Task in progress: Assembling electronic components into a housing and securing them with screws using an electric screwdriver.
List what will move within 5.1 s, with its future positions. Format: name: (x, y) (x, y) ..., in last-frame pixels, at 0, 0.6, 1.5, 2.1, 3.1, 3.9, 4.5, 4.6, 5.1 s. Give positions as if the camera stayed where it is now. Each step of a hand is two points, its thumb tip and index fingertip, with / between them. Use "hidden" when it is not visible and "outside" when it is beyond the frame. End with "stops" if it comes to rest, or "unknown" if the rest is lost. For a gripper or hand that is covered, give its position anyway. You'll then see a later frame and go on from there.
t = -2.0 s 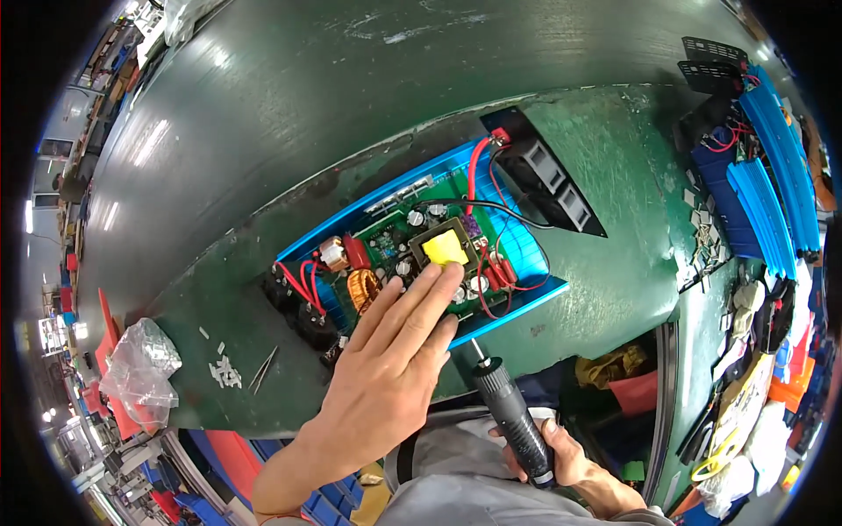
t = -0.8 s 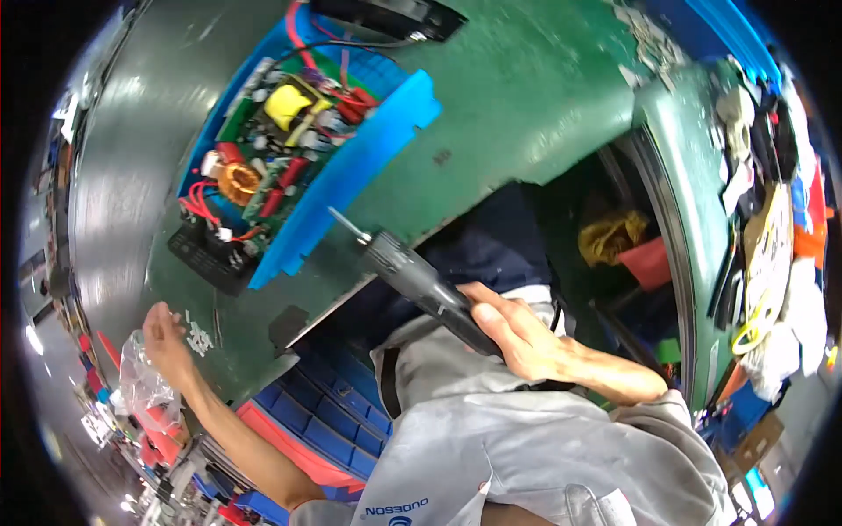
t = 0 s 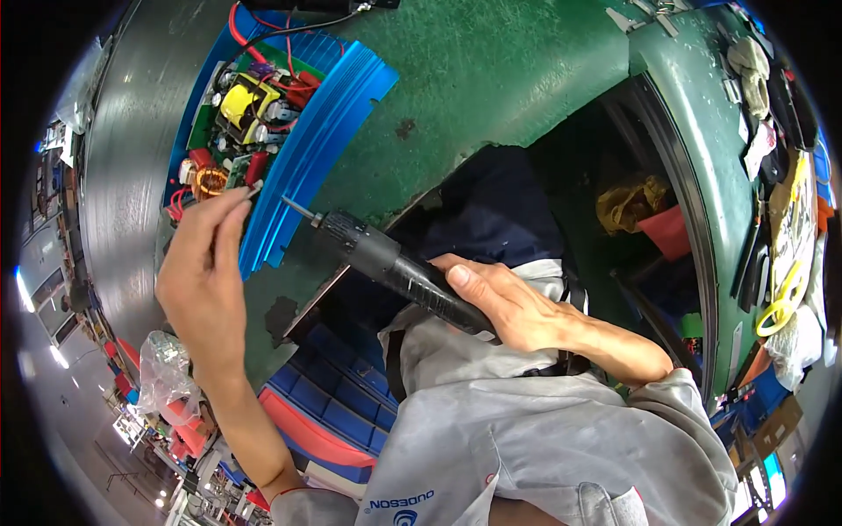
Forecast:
blue inverter housing with circuit board: (263, 138) (263, 138) (263, 138) (155, 70) (71, 159) stops
black electric screwdriver: (401, 272) (426, 291) (438, 295) (502, 51) outside stops
blue inverter housing with circuit board: hidden hidden hidden hidden hidden (257, 161) (255, 117) (261, 103) (287, 95)
left hand: (232, 211)/(229, 202) (264, 218)/(260, 203) (277, 240)/(272, 210) (236, 75)/(239, 90) (233, 202)/(230, 190) (196, 390)/(178, 334) (242, 290)/(243, 273) (239, 274)/(236, 257) (189, 146)/(207, 123)
right hand: (452, 266)/(419, 278) (469, 267)/(429, 326) (477, 277)/(443, 326) (505, 124)/(528, 64) unknown

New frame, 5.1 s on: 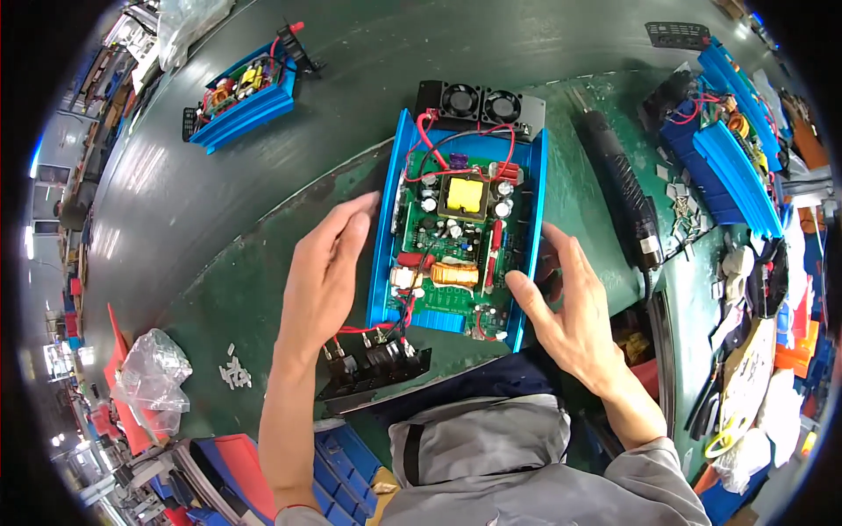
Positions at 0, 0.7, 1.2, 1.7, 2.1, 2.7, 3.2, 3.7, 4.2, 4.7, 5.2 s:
blue inverter housing with circuit board: (459, 234) (453, 224) (453, 234) (433, 241) (437, 233) (449, 238) (451, 236) (459, 231) (463, 230) (456, 222) (440, 220)
left hand: (357, 218)/(368, 203) (366, 253)/(370, 221) (394, 301)/(379, 285) (433, 333)/(415, 330) (452, 320)/(428, 315) (463, 312)/(440, 315) (418, 344)/(399, 326) (419, 338)/(388, 305) (412, 357)/(386, 329) (417, 353)/(397, 336) (285, 353)/(272, 340)
right hand: (517, 276)/(539, 227) (562, 207)/(558, 172) (561, 351)/(584, 302) (632, 231)/(608, 184) (596, 189)/(598, 159) (467, 143)/(469, 141) (467, 141)/(467, 140) (485, 133)/(482, 125) (576, 282)/(577, 259) (563, 270)/(569, 246) (594, 278)/(604, 255)

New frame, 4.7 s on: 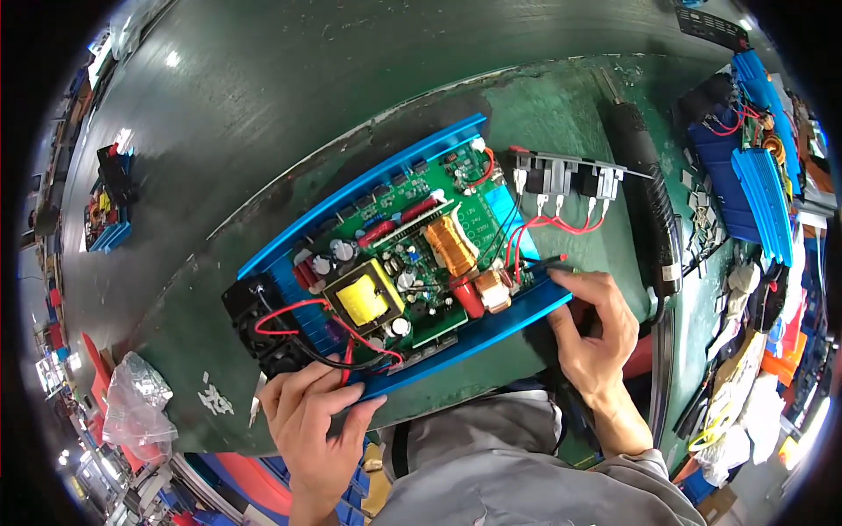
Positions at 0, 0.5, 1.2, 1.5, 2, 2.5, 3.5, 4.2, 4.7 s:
blue inverter housing with circuit board: (401, 263) (363, 272) stops
metal tweezers: (257, 398) (252, 397) (244, 395) (245, 397) (238, 401) (234, 400) (247, 424) (304, 439) (320, 431)
small gray metal clamp plate: hidden hidden hidden hidden hidden hidden (342, 436) (401, 409) (408, 396)
left hand: (373, 402)/(346, 395) (246, 399)/(230, 387) (246, 394)/(228, 387) (249, 401)/(244, 393) (230, 407)/(237, 386) (224, 401)/(236, 383) (251, 426)/(246, 409) (324, 445)/(309, 421) (338, 433)/(324, 415)
right hand: (544, 302)/(554, 278) (582, 319)/(599, 297) (489, 340)/(479, 337) (237, 389)/(217, 385) (231, 340)/(218, 328) (220, 340)/(211, 332) (345, 466)/(325, 451) (416, 425)/(400, 416) (419, 411)/(415, 395)

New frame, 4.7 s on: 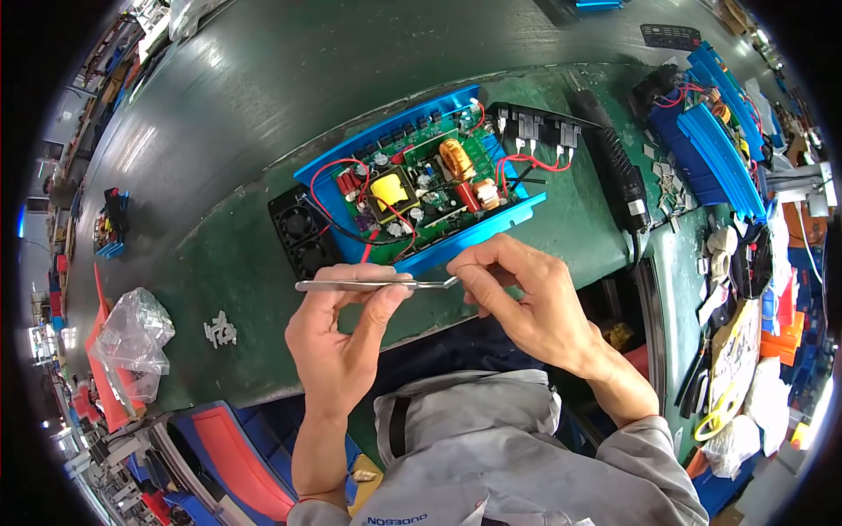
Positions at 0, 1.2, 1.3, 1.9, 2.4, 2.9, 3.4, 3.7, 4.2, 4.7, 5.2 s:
black electric screwdriver: (616, 164) (481, 348) (480, 349) (476, 347) (501, 357) (490, 356) (488, 360) (489, 360) (495, 361) (528, 356) (627, 203)
metal tweezers: (371, 285) (347, 247) (355, 248) (342, 257) (389, 274) (387, 284) (418, 301) (436, 311) (445, 307) (427, 297) hidden
small gray metal clamp plate: (450, 281) (396, 234) (402, 237) (422, 238) (439, 239) (438, 248) (444, 243) (444, 243) (444, 243) hidden hidden
left hand: (389, 289)/(377, 274) (363, 239)/(358, 226) (372, 239)/(364, 226) (376, 241)/(372, 234) (400, 263)/(397, 251) (407, 272)/(403, 260) (423, 284)/(415, 253) (420, 285)/(419, 249) (409, 287)/(414, 255) (412, 276)/(412, 251) (269, 329)/(263, 318)
right hand: (464, 278)/(459, 270) (499, 403)/(502, 361) (497, 402)/(500, 356) (525, 346)/(472, 379) (540, 346)/(483, 401) (512, 395)/(477, 398) (505, 396)/(477, 397) (522, 373)/(481, 390) (539, 353)/(478, 394) (567, 359)/(516, 375) (632, 251)/(646, 214)

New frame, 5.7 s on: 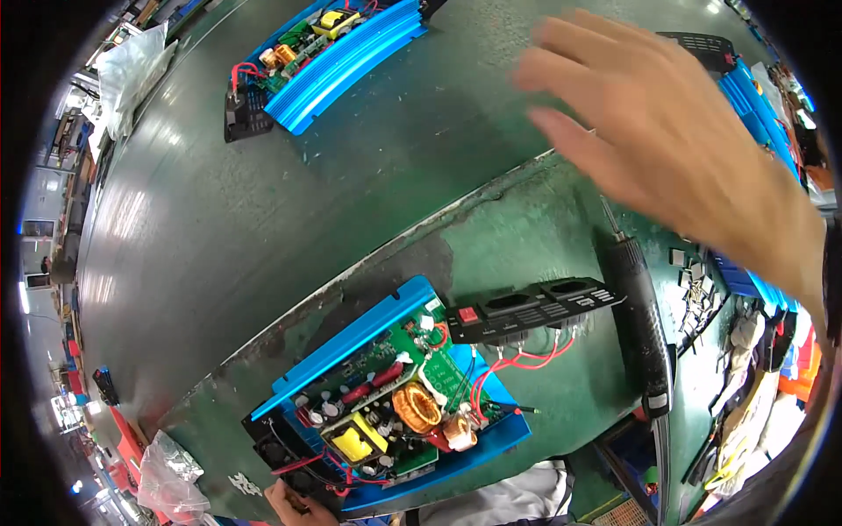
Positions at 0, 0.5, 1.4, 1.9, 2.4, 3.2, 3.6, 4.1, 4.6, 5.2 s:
black electric screwdriver: (641, 322) (641, 322) (641, 322) (641, 322) (641, 322) (641, 322) (641, 322) (641, 322) (641, 322) (585, 446)
metal tweezers: hidden hidden (301, 479) hidden hidden outside (364, 522) (366, 501) (348, 501) (354, 503)
blue inverter housing with circuit board: (331, 53) (279, 90) outside (780, 195) (783, 207) (788, 228) stops
small gray metal clamp plate: hidden hidden hidden hidden hidden outside (440, 502) (443, 492) (397, 479) hidden
left hand: (291, 490)/(280, 478) (299, 492)/(281, 483) (291, 468)/(287, 457) (300, 473)/(289, 464) (248, 481)/(234, 474) (369, 524)/(367, 523) outside/(397, 513) (384, 510)/(373, 487) (361, 498)/(354, 494) (367, 485)/(357, 493)
right hand: (568, 123)/(550, 87) (322, 96)/(311, 65) (660, 36)/outside (786, 220)/(799, 179) (734, 327)/(739, 308) outside (447, 502)/(442, 491) (457, 480)/(460, 462) (614, 406)/(634, 390) (558, 491)/(571, 463)

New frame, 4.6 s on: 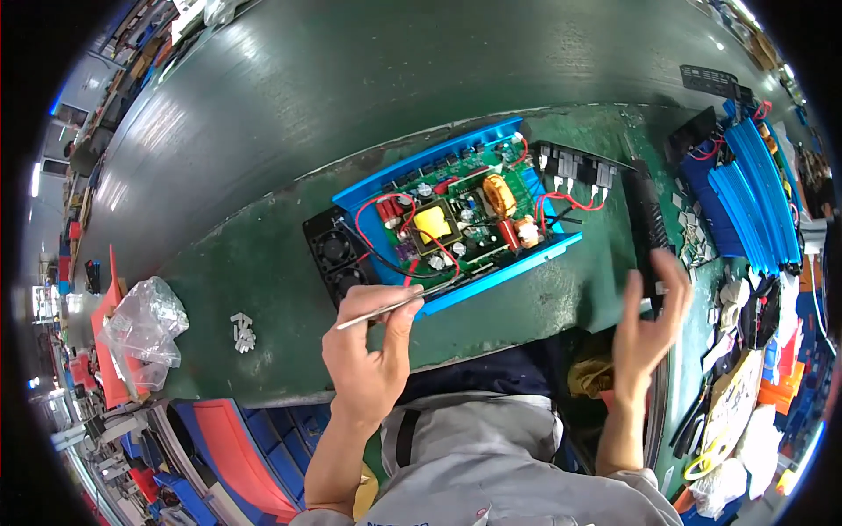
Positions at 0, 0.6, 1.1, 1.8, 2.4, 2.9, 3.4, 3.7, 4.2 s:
black electric screwdriver: (649, 226) (596, 353) (481, 378) (470, 381) (501, 389) (512, 390) (510, 391) (503, 387) (504, 388)
metal tweezers: (392, 306) (393, 316) (365, 311) (346, 313) (393, 320) (398, 326) (398, 331) (390, 326) (384, 318)
small gray metal clamp plate: (457, 279) hidden hidden hidden (436, 287) stops
left hand: (409, 303)/(402, 297) (411, 304)/(406, 297) (385, 297)/(373, 288) (378, 294)/(368, 288) (410, 308)/(402, 300) (420, 310)/(408, 300) (416, 314)/(411, 306) (408, 318)/(401, 306) (396, 313)/(386, 294)
right hand: (632, 278)/(648, 257) (567, 402)/(579, 378) (514, 404)/(494, 390) (505, 387)/(475, 407) (533, 381)/(487, 430) (539, 386)/(497, 435) (547, 384)/(492, 429) (530, 412)/(489, 422) (526, 408)/(496, 415)

